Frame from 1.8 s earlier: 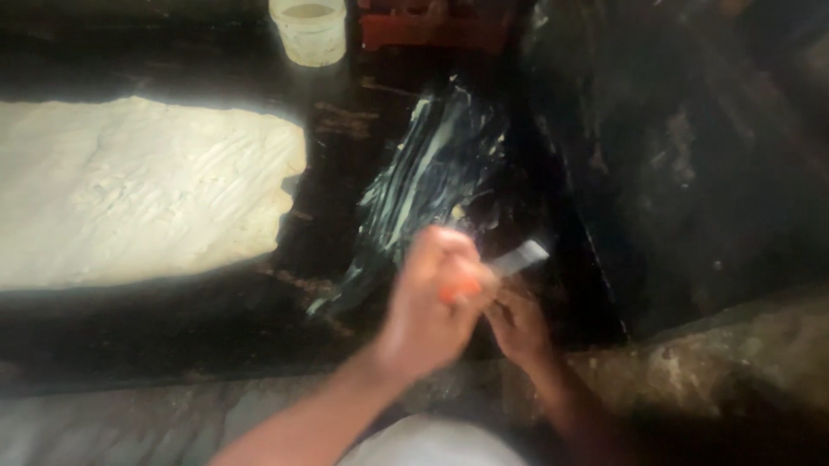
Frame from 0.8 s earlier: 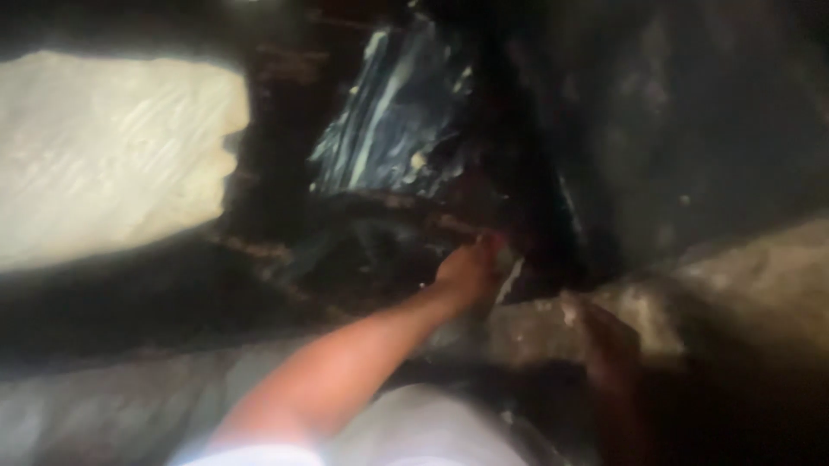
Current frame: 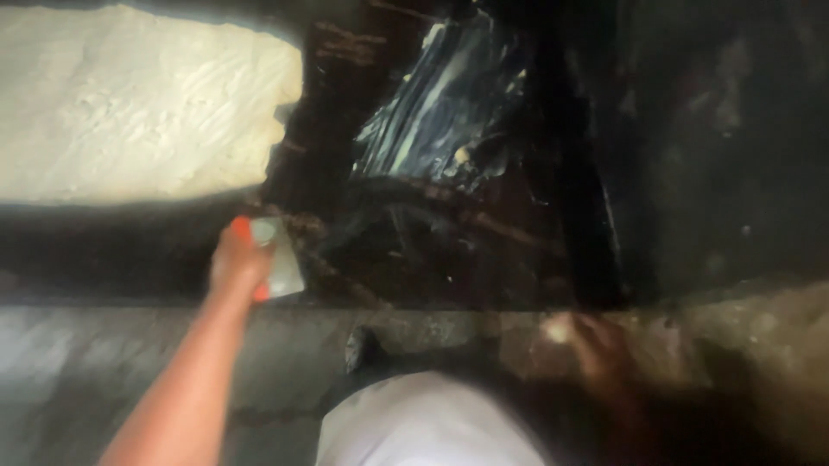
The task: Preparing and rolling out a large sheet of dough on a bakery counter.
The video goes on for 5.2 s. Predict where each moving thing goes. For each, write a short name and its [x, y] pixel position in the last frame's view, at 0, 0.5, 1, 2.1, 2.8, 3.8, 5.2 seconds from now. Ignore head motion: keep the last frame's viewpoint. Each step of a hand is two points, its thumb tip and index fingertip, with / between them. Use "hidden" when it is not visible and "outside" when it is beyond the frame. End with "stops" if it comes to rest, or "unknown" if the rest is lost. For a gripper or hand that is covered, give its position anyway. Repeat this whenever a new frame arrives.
metal dough scraper with orange handle: [268, 258] [503, 291] [446, 237] [532, 272] [406, 167] [351, 169] [373, 140]
lump of pale butter: [557, 330] [549, 304] [564, 351] [558, 281] [571, 351] [527, 325] [605, 375]
left hand: [275, 237]/[255, 228] [505, 289]/[502, 275] [446, 220]/[444, 204] [527, 269]/[524, 252] [403, 134]/[406, 132] [347, 146]/[345, 138] [377, 131]/[363, 120]
right hand: [571, 327]/[558, 327] [561, 302]/[546, 298] [574, 346]/[554, 349] [572, 292]/[575, 264] [588, 346]/[572, 341] [544, 316]/[522, 319] [623, 439]/[620, 420]

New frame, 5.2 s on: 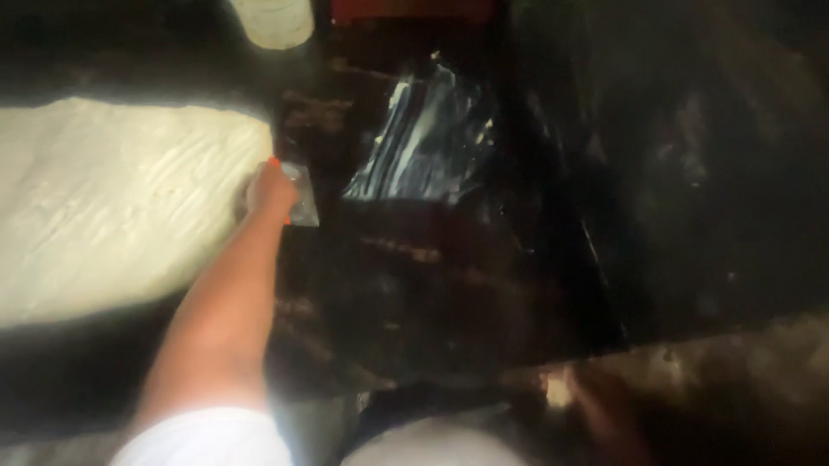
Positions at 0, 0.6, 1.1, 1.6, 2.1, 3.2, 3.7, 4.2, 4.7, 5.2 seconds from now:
metal dough scraper with orange handle: [295, 194] [480, 288] [466, 271] [261, 195] [468, 290] [391, 286] [486, 347] [300, 184] [390, 140] [438, 294]
lump of pale butter: [558, 388] [536, 382] [484, 298] [499, 357] [503, 378] [500, 390] [512, 363] [510, 368] [509, 372] [493, 306]
left hand: [297, 185]/[282, 176] [474, 285]/[479, 274] [464, 273]/[453, 250] [262, 175]/[243, 169] [446, 278]/[442, 255] [393, 284]/[394, 264] [482, 345]/[482, 327] [300, 176]/[294, 163] [388, 123]/[385, 124] [436, 281]/[438, 267]
right hand: [585, 452]/[580, 431] [540, 391]/[525, 390] [503, 284]/[483, 285] [507, 358]/[493, 348] [520, 369]/[505, 363] [462, 378]/[449, 381] [466, 369]/[453, 372] unknown

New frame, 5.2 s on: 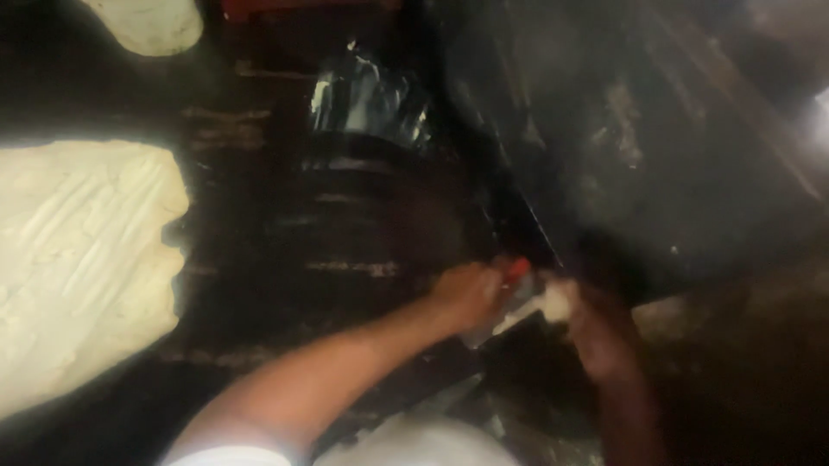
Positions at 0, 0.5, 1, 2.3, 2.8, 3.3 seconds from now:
metal dough scraper with orange handle: [509, 298] [482, 221] [299, 96] [364, 87] [423, 28] [521, 162]
lump of pale butter: [557, 302] [472, 298] [573, 349] [546, 273] [573, 293] [598, 311]
left hand: [508, 285]/[504, 268] [472, 199]/[459, 189] [293, 85]/[281, 73] [352, 60]/[350, 61] [420, 8]/[410, 14] [526, 143]/[520, 145]
right hand: [574, 309]/[563, 292] [491, 283]/[476, 287] [580, 312]/[560, 319] [566, 256]/[544, 261] unknown

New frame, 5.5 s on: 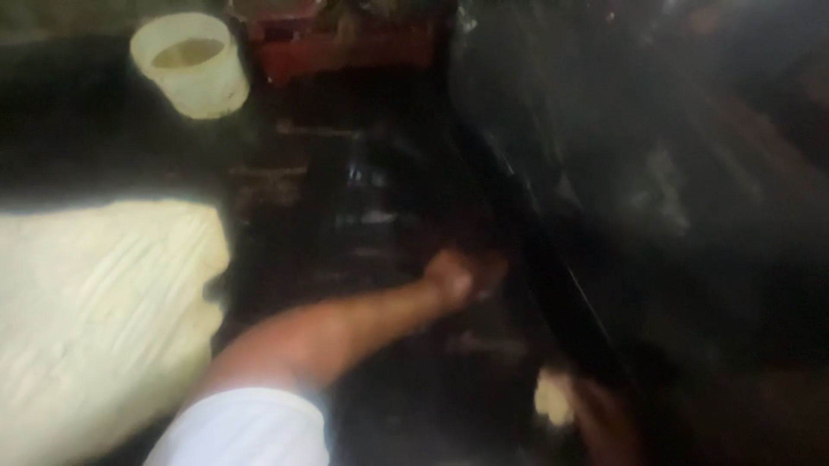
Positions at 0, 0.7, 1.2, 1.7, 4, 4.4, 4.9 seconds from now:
metal dough scraper with orange handle: [488, 277] [442, 273] [318, 123] [426, 256] [504, 393] [517, 402] [301, 233]
lump of pale butter: [553, 396] [443, 367] [476, 369] [508, 371] [574, 428] [522, 459] [541, 460]
left hand: [470, 261]/[471, 245] [439, 252]/[422, 239] [328, 115]/[310, 94] [422, 254]/[415, 258] [515, 370]/[522, 359] [509, 403]/[486, 372] [301, 226]/[289, 218]
right hand: [555, 420]/[551, 383] [453, 348]/[442, 349] unknown

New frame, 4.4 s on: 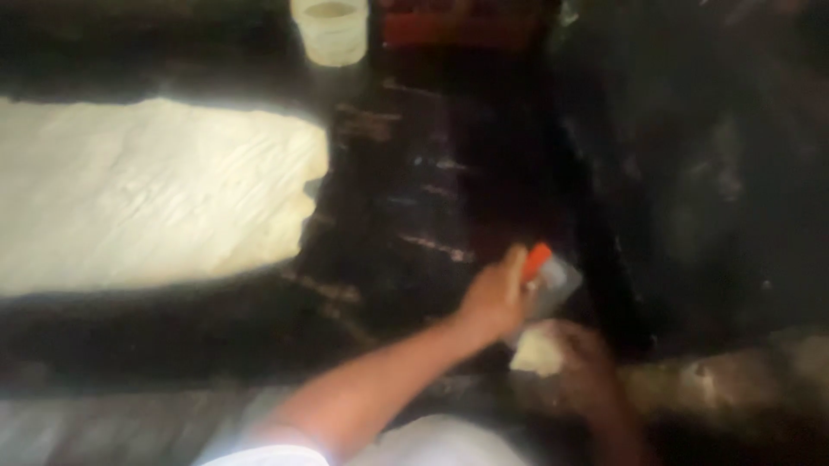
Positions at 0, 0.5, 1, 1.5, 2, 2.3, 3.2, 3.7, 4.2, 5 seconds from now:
metal dough scraper with orange handle: [544, 285] [387, 151] [330, 127] [420, 175] [473, 300] [379, 284] outside outside outside outside
lump of pale butter: [538, 351] [554, 358] [570, 364] [586, 371] [517, 318] [411, 326] [200, 229] [324, 204] [250, 190] hidden
left hand: [538, 282]/[522, 262] [388, 144]/[379, 137] [327, 105]/[318, 101] [433, 167]/[433, 166] [471, 293]/[458, 267] [370, 284]/[349, 273] outside unknown

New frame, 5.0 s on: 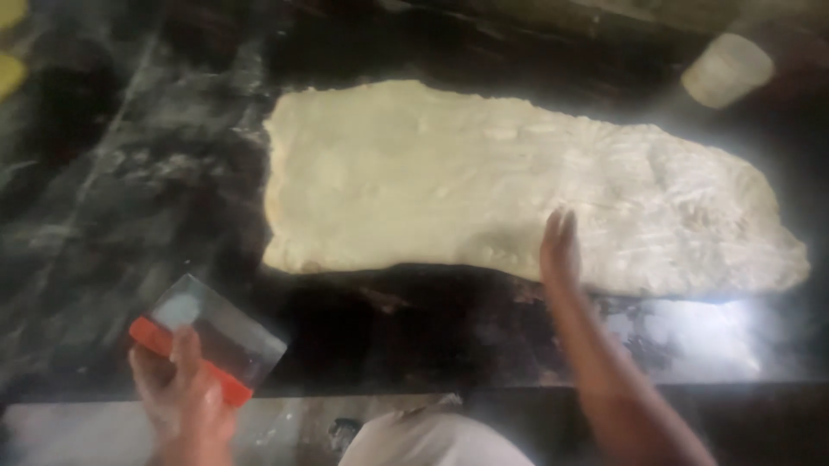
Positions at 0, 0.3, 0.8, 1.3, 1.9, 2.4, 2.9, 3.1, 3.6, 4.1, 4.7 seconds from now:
metal dough scraper with orange handle: [207, 343] [183, 304] [464, 267] [521, 228] [588, 240] [457, 220] [281, 256] [265, 254] [325, 296] [246, 243] [117, 299]
left hand: [190, 329]/[172, 328] [192, 308]/[174, 299] [450, 297]/[447, 258] [513, 240]/[522, 221] [565, 267]/[576, 242] [452, 246]/[462, 224] [277, 267]/[281, 273] [269, 273]/[260, 273] [332, 325]/[329, 302] [231, 270]/[233, 250] [139, 215]/[110, 209]
right hand: [541, 213]/[552, 209] [430, 221]/[435, 199] [611, 243]/[479, 168] [596, 205]/[594, 211] [645, 192]/[573, 160] [573, 249]/[519, 204] [438, 239]/[415, 261] [441, 204]/[412, 215] [383, 289]/[377, 249] [386, 240]/[391, 221] [429, 214]/[428, 201]

